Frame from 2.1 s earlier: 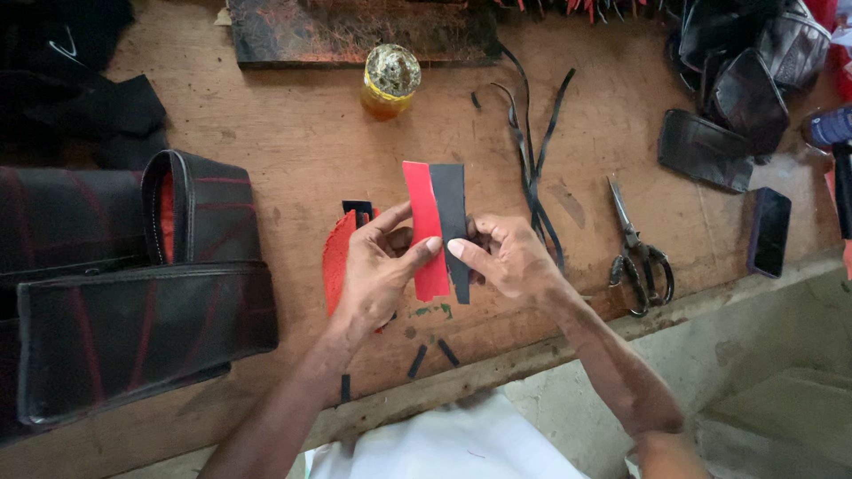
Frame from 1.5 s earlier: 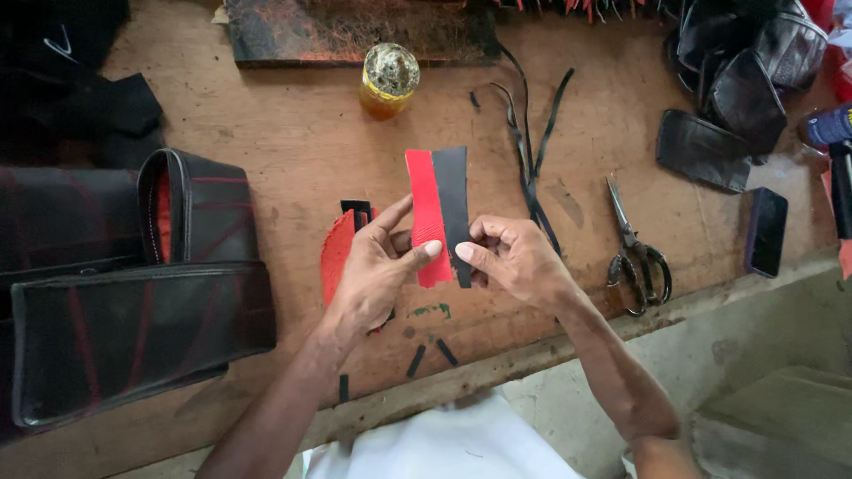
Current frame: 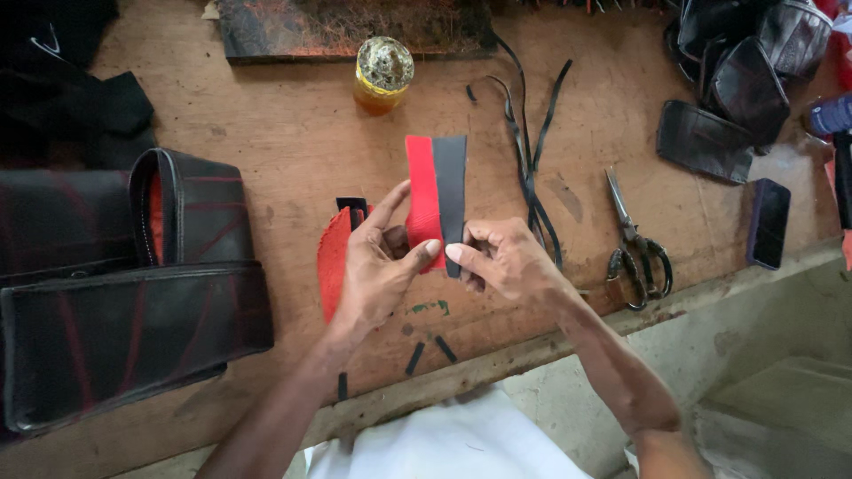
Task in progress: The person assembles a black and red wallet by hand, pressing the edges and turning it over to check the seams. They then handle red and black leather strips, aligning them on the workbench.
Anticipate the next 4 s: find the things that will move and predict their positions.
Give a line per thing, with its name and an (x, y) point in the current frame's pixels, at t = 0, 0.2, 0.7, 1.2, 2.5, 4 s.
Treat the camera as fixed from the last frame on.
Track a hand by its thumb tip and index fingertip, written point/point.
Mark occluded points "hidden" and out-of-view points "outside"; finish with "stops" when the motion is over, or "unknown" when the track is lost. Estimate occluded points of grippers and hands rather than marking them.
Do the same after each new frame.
joined red and black leather panel: (437, 202) (438, 214) (437, 209) (441, 196) (414, 214) (447, 157)
stack of red and black leather pieces: (337, 258) (337, 258) (337, 258) (337, 258) (337, 258) (368, 282)
left hand: (439, 243)/(411, 176) (437, 239)/(414, 180) (445, 244)/(434, 199) (443, 248)/(408, 182) (426, 227)/(411, 198) (378, 265)/(374, 219)
right hand: (455, 250)/(466, 265) (462, 247)/(463, 256) (456, 249)/(465, 258) (454, 247)/(448, 253) (422, 288)/(418, 282) (397, 226)/(391, 217)

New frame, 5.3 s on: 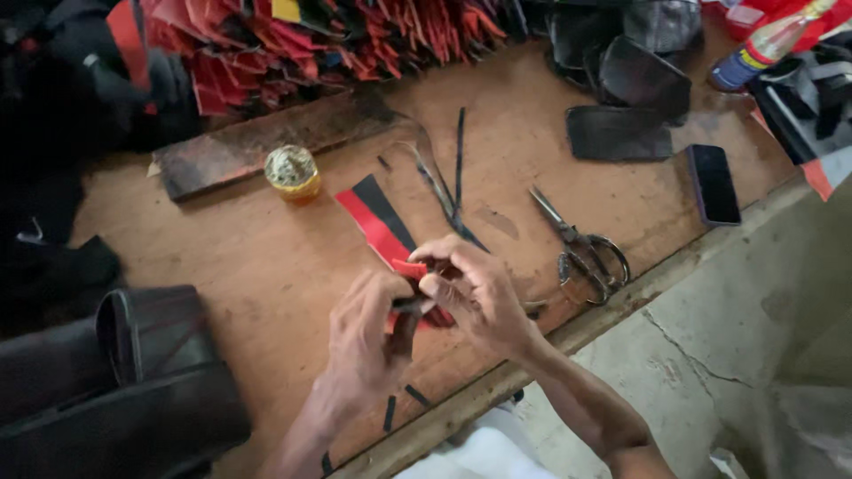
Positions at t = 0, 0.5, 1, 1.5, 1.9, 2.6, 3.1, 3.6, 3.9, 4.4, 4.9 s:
stack of red and black leather pieces: (415, 306) (362, 367) (287, 352) stops
red leather strip: (410, 271) (516, 252) (425, 273) (409, 281) (347, 269) (388, 315) (394, 328) (393, 328) (393, 331) (393, 333) (402, 323)
tapered black leather strip: hidden (529, 270) (437, 272) (411, 307) (405, 361) (438, 298) (415, 308) (414, 309) (415, 312) stops
left hand: (417, 308)/(413, 295) (375, 339)/(365, 300) (381, 290)/(407, 276) (396, 295)/(403, 277) (347, 267)/(353, 254) (377, 278)/(387, 269) (381, 288)/(390, 279) (382, 288)/(392, 281) (383, 289)/(393, 284) (384, 288)/(397, 285) (389, 297)/(390, 280)
right hand: (435, 277)/(427, 260) (530, 212)/(527, 211) (421, 341)/(408, 320) (421, 320)/(401, 291) (436, 368)/(431, 360) (433, 281)/(429, 262) (404, 282)/(400, 268) (401, 285)/(398, 272) (399, 288)/(396, 275) (400, 289)/(397, 281) (408, 283)/(407, 274)

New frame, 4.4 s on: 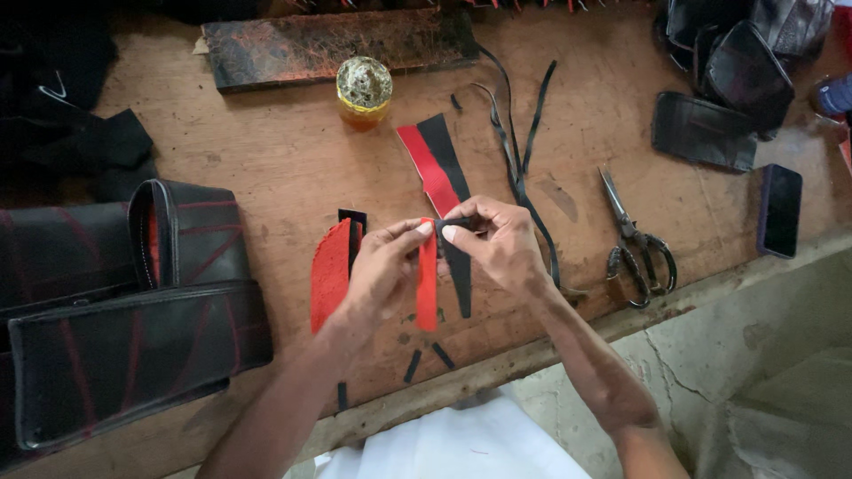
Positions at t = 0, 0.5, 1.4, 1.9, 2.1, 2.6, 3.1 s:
red leather strip: (426, 275) (440, 267) (436, 261) (434, 247) (435, 248) (439, 235) (440, 236)
tapered black leather strip: (459, 266) (462, 263) (459, 256) (458, 242) (458, 241) (461, 229) (461, 229)
left hand: (429, 226)/(440, 226) (434, 237)/(436, 219) (434, 243)/(433, 218) (437, 244)/(438, 222) (438, 245)/(439, 225) (439, 251)/(435, 214) (441, 252)/(431, 217)
right hand: (448, 232)/(447, 222) (457, 228)/(456, 217) (457, 245)/(454, 239) (462, 241)/(460, 240) (460, 243)/(462, 241) (462, 249)/(468, 257) (461, 249)/(473, 259)

